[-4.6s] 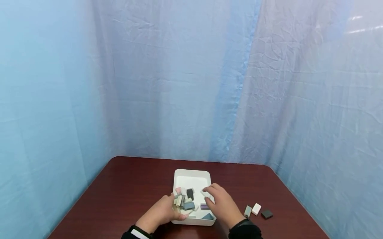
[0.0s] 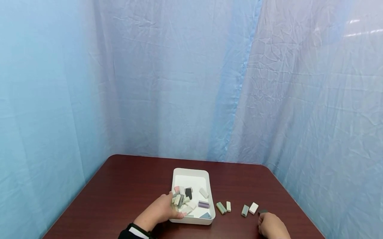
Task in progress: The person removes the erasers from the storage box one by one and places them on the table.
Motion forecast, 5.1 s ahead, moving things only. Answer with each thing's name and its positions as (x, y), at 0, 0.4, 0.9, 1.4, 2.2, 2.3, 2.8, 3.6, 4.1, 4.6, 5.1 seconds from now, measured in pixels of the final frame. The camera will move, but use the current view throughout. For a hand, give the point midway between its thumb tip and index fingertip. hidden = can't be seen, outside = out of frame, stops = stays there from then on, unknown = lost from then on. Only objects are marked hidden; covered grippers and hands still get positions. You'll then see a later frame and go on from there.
purple striped eraser: (203, 204) (203, 204) (203, 204) (201, 205) (198, 207) (198, 207) (199, 204) (233, 214) (235, 223) (233, 226) (236, 221)
right hand: (262, 228) (251, 217) (216, 204) (193, 207) (200, 208) (200, 208) (199, 203) (230, 215) (234, 227) (232, 230) (237, 223)

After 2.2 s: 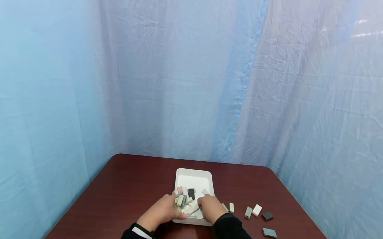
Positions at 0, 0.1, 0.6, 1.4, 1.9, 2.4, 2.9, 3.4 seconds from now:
purple striped eraser: (200, 207) (200, 207) (201, 204) (236, 215) (238, 224) (236, 228) (239, 223) hidden
right hand: (203, 209) (203, 209) (201, 204) (233, 217) (237, 228) (235, 231) (240, 225) unknown

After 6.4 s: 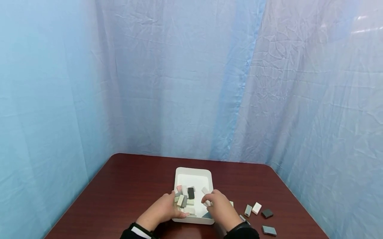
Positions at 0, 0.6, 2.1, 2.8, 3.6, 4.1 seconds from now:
white rectangular eraser: (208, 203) (221, 217) hidden hidden hidden hidden
right hand: (205, 206) (219, 219) (225, 214) (199, 204) (205, 215) unknown

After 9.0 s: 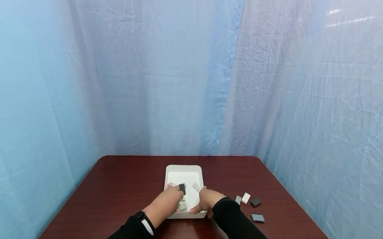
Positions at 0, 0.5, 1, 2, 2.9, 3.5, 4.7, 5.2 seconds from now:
left hand: (180, 204) (171, 190) (151, 190) (145, 191) (179, 209) (182, 211) (160, 183) (129, 187)

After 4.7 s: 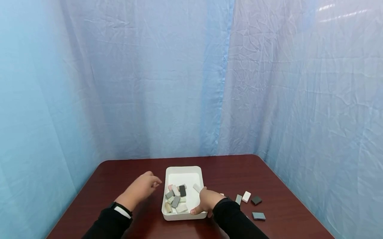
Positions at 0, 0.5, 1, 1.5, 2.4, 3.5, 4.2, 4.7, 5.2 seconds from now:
left hand: (160, 185) (130, 191) (130, 195) (135, 192) (177, 209) (176, 204) (175, 203) unknown

